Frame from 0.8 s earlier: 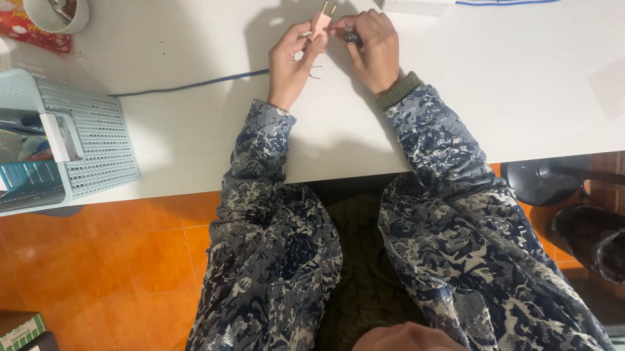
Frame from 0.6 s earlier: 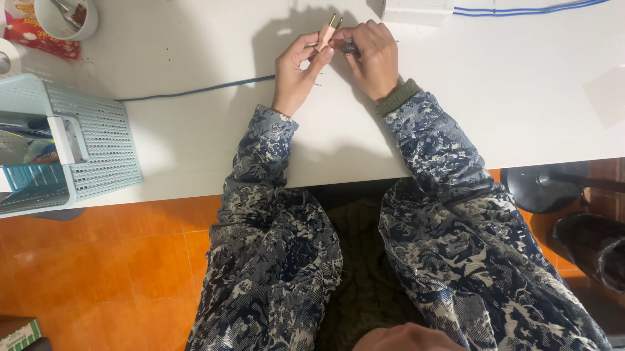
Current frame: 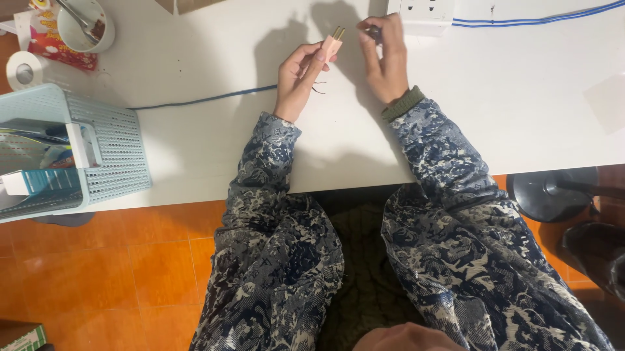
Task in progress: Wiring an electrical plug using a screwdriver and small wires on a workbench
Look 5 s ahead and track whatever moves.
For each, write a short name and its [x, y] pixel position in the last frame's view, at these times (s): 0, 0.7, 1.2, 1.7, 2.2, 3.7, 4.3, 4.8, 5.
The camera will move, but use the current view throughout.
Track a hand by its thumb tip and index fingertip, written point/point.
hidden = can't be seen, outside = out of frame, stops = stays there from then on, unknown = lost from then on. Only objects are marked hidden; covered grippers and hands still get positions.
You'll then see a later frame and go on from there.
pink two-pin plug: [331, 47] [312, 37] [314, 38] [319, 37] [321, 39] [319, 39] stops
clear-handled screwdriver: [372, 32] [352, 50] [353, 54] [351, 48] stops
left hand: [325, 55]/[330, 48] [304, 44]/[309, 37] [306, 45]/[312, 39] [319, 50]/[314, 45] [321, 51]/[315, 47] [318, 50]/[314, 46] stops
right hand: [353, 38]/[360, 23] [356, 54]/[354, 44] [354, 56]/[352, 47] [351, 62]/[360, 46] [351, 60]/[364, 43] [357, 56]/[363, 48] [355, 55]/[363, 46] [354, 57]/[360, 49] [355, 54]/[356, 44]

